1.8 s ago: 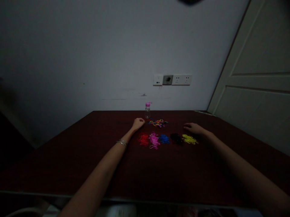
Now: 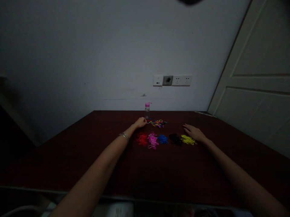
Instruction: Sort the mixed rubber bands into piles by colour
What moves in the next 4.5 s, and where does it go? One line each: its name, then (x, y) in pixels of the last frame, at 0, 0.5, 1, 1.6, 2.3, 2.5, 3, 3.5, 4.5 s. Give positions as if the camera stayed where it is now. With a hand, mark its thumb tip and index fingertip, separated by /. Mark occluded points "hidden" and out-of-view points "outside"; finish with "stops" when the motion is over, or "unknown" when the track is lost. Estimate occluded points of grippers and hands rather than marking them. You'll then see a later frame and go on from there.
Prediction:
pink rubber band: (147, 123) (151, 132) hidden hidden hidden hidden hidden hidden hidden
pink rubber band: hidden hidden hidden hidden hidden (163, 124) (163, 124) (153, 133) hidden
left hand: (147, 123)/(147, 124) (149, 132)/(149, 132) (147, 124)/(145, 125) (142, 121)/(140, 124) (140, 119)/(141, 124) (140, 120)/(141, 124) (140, 120)/(141, 124) (140, 120)/(141, 124) (144, 123)/(144, 124)
right hand: (184, 129)/(183, 126) (185, 129)/(183, 126) (185, 129)/(183, 126) (165, 127)/(163, 124) (165, 127)/(161, 123) (165, 127)/(161, 123) (165, 127)/(162, 124) (156, 133)/(151, 131) (188, 128)/(186, 126)

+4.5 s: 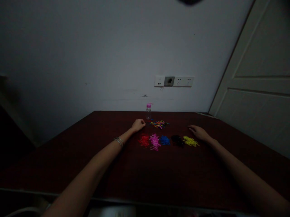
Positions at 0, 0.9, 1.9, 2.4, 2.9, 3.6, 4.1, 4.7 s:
blue rubber band: hidden (152, 124) (164, 133) hidden hidden hidden hidden hidden
left hand: (145, 124)/(145, 125) (151, 124)/(151, 125) (164, 131)/(164, 133) (142, 118)/(142, 122) stops
right hand: (190, 129)/(187, 127) (190, 129)/(187, 127) (190, 129)/(187, 127) (189, 128)/(186, 126) (174, 123)/(172, 123) (170, 124)/(169, 124) (170, 127)/(170, 128) (171, 126)/(170, 126)

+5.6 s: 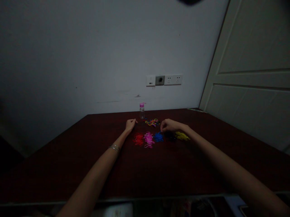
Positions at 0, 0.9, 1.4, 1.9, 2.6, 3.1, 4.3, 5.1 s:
red rubber band: hidden hidden hidden (150, 124) (138, 133) hidden hidden hidden
yellow rubber band: hidden hidden hidden hidden hidden hidden (157, 121) (180, 131)
left hand: (136, 119)/(137, 123) (138, 121)/(139, 123) (148, 123)/(148, 122) (150, 124)/(151, 123) (137, 132)/(138, 132) (138, 123)/(136, 125) (132, 118)/(134, 123) (133, 118)/(135, 123)
right hand: (163, 131)/(162, 133) (183, 124)/(181, 123) (183, 125)/(181, 123) (183, 125)/(181, 123) (183, 125)/(181, 123) (183, 125)/(181, 123) (159, 124)/(156, 123) (182, 131)/(179, 131)

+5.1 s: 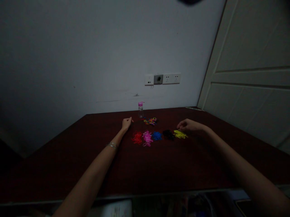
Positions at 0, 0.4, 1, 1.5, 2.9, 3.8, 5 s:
red rubber band: hidden hidden hidden (143, 121) (140, 134) hidden hidden
left hand: (132, 117)/(133, 122) (132, 118)/(134, 122) (139, 118)/(139, 119) (142, 120)/(142, 120) (139, 132)/(140, 132) (132, 118)/(133, 121) (133, 119)/(134, 122)
right hand: (181, 130)/(178, 129) (177, 123)/(175, 121) (180, 125)/(177, 123) (179, 125)/(177, 123) (179, 125)/(177, 123) (167, 122)/(166, 120) (164, 120)/(164, 121)

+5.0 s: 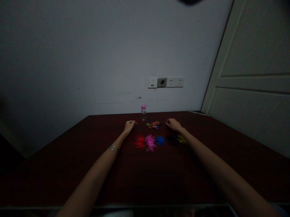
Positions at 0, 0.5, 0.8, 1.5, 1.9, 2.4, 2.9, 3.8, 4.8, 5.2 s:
black rubber band: (164, 124) (162, 124) (166, 127) (172, 130) hidden hidden hidden hidden hidden hidden
red rubber band: hidden hidden hidden hidden hidden hidden (146, 124) (150, 126) (140, 131) (137, 137)
yellow rubber band: hidden hidden hidden hidden hidden hidden (147, 125) (151, 126) (177, 129) (186, 136)
left hand: (135, 121)/(136, 124) (135, 121)/(136, 125) (135, 121)/(137, 125) (136, 122)/(137, 125) (143, 126)/(143, 126) (148, 127)/(149, 128) (144, 124)/(144, 124) (149, 124)/(149, 124) (136, 130)/(138, 131) (134, 135)/(137, 136)
right hand: (167, 123)/(166, 124) (164, 124)/(164, 125) (168, 127)/(168, 128) (174, 128)/(172, 128) (177, 129)/(174, 128) (177, 129)/(174, 128) (178, 129)/(175, 128) (151, 129)/(152, 129) (178, 130)/(177, 132) (189, 137)/(184, 137)

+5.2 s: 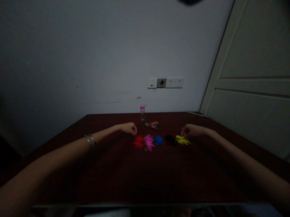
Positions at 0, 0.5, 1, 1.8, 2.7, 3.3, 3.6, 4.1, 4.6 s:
red rubber band: hidden hidden hidden (149, 125) (147, 125) (139, 134) (137, 138) hidden hidden
left hand: (133, 135)/(135, 136) (137, 125)/(138, 126) (144, 127)/(145, 126) (147, 127)/(147, 127) (147, 127)/(146, 127) (139, 134)/(139, 134) (137, 138)/(137, 137) (137, 125)/(136, 128) (133, 122)/(134, 125)
right hand: (187, 137)/(183, 137) (179, 127)/(176, 128) (176, 127)/(175, 128) (176, 129)/(175, 130) (177, 130)/(175, 131) (172, 129)/(170, 129) (163, 130)/(161, 130) (156, 130)/(156, 130) (156, 128)/(157, 129)

